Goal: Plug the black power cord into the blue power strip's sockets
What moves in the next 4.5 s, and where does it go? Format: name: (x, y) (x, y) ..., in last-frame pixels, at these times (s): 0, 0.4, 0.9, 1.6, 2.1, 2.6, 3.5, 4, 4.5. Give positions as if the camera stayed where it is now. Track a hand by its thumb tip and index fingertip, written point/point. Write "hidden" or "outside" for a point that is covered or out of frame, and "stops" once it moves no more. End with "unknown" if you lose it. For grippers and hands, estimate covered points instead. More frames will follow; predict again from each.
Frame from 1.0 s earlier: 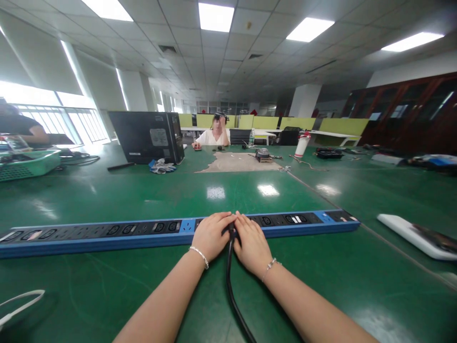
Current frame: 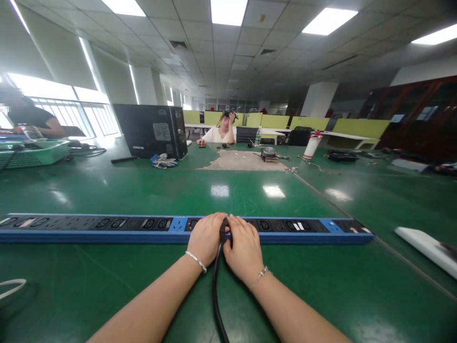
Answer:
black power cord with plug: (215, 281) (211, 278) (135, 287) (149, 287) (153, 282) (151, 292) (93, 308) (92, 308) (90, 303)
left hand: (225, 227)/(227, 218) (218, 211)/(218, 200) (168, 215)/(170, 206) (181, 224)/(184, 215) (182, 229)/(183, 217) (173, 218)/(173, 209) (131, 220)/(135, 210) (131, 222)/(134, 212) (135, 226)/(139, 216)

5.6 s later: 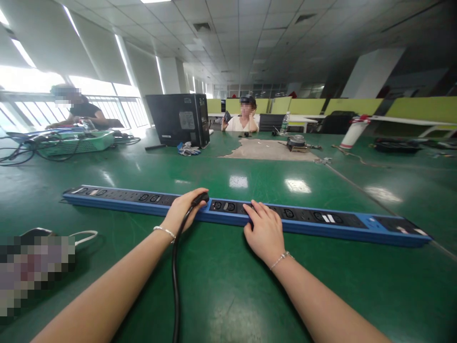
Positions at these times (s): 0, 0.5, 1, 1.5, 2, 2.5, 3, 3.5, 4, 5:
black power cord with plug: (174, 259) (177, 260) (182, 262) (183, 269) (202, 269) (225, 266) (236, 270) (235, 275) (237, 269) (329, 296)
left hand: (204, 201)/(206, 192) (204, 203)/(207, 195) (207, 209)/(209, 198) (206, 207)/(209, 199) (231, 207)/(232, 196) (246, 206)/(248, 198) (252, 209)/(252, 201) (250, 216)/(251, 200) (238, 213)/(238, 196) unknown
right hand: (251, 222)/(244, 206) (251, 222)/(244, 206) (251, 222)/(244, 206) (272, 227)/(269, 206) (274, 223)/(269, 205) (272, 223)/(268, 204) (274, 223)/(268, 205) (269, 222)/(264, 201) (242, 216)/(236, 206) (311, 212)/(309, 202)

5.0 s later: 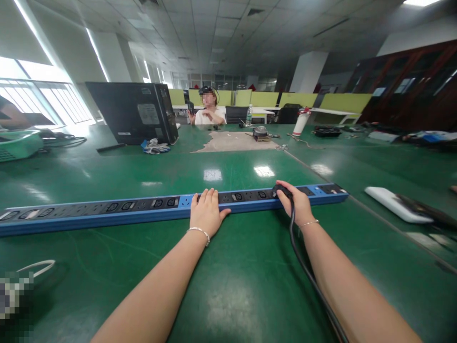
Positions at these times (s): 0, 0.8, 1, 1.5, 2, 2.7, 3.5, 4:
black power cord with plug: (296, 251) (299, 252) (336, 256) (335, 255) (335, 255) (336, 251) (349, 254) (358, 248)
right hand: (278, 191)/(276, 183) (288, 188)/(285, 180) (316, 186)/(317, 178) (309, 187)/(307, 180) (307, 189)/(304, 181) (310, 188)/(306, 183) (319, 187)/(316, 182) (331, 183)/(329, 176)

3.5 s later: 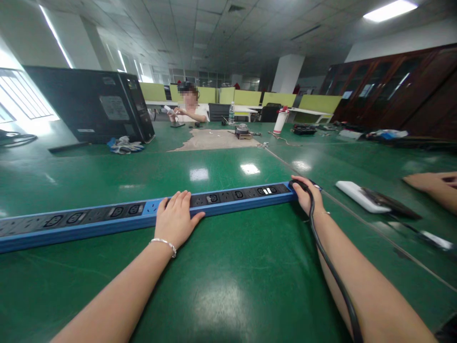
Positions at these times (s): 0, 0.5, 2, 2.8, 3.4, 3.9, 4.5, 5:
black power cord with plug: (321, 248) (329, 241) (290, 251) (268, 260) (230, 257) (212, 262) (207, 275) (183, 274)
left hand: (201, 212)/(191, 194) (201, 212)/(191, 194) (202, 212)/(192, 194) (202, 211)/(192, 193) (201, 211)/(192, 194) (192, 204)/(191, 196) (168, 218)/(158, 195) (162, 219)/(151, 198)
right hand: (294, 184)/(292, 178) (305, 179)/(303, 172) (267, 184)/(263, 178) (250, 193)/(248, 185) (205, 191)/(204, 185) (194, 193)/(195, 186) (197, 201)/(197, 190) (168, 199)/(170, 186)

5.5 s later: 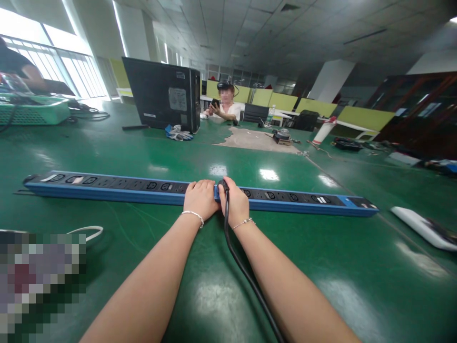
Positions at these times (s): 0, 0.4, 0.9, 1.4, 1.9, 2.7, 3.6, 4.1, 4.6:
black power cord with plug: (233, 252) (230, 252) (224, 257) (224, 256) (216, 242) (169, 265) (176, 272) (200, 262) (211, 259)
left hand: (218, 194)/(216, 184) (216, 191)/(216, 184) (220, 197)/(224, 177) (225, 193)/(229, 184) (210, 176)/(208, 165) (181, 189)/(182, 179) (182, 190)/(182, 178) (212, 188)/(214, 176) (221, 189)/(222, 179)
right hand: (222, 186)/(223, 177) (219, 189)/(221, 181) (225, 200)/(221, 183) (238, 210)/(233, 190) (239, 210)/(234, 191) (240, 209)/(234, 191) (240, 208)/(234, 191) (241, 205)/(234, 191) (241, 204)/(234, 191)

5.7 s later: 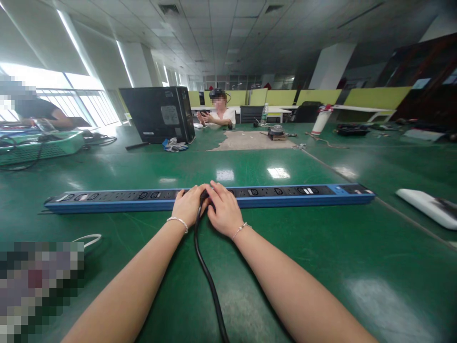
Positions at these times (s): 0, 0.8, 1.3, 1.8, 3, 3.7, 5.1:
black power cord with plug: (200, 257) (199, 251) (232, 247) (261, 252) (248, 241) (252, 241) (256, 252)
left hand: (205, 200)/(207, 187) (201, 203)/(201, 188) (212, 203)/(203, 188) stops
right hand: (212, 206)/(207, 187) (206, 197)/(198, 187) (231, 183)/(230, 175) (246, 189)/(240, 183) (237, 191)/(236, 183) (238, 190)/(236, 184) (247, 184)/(248, 179)

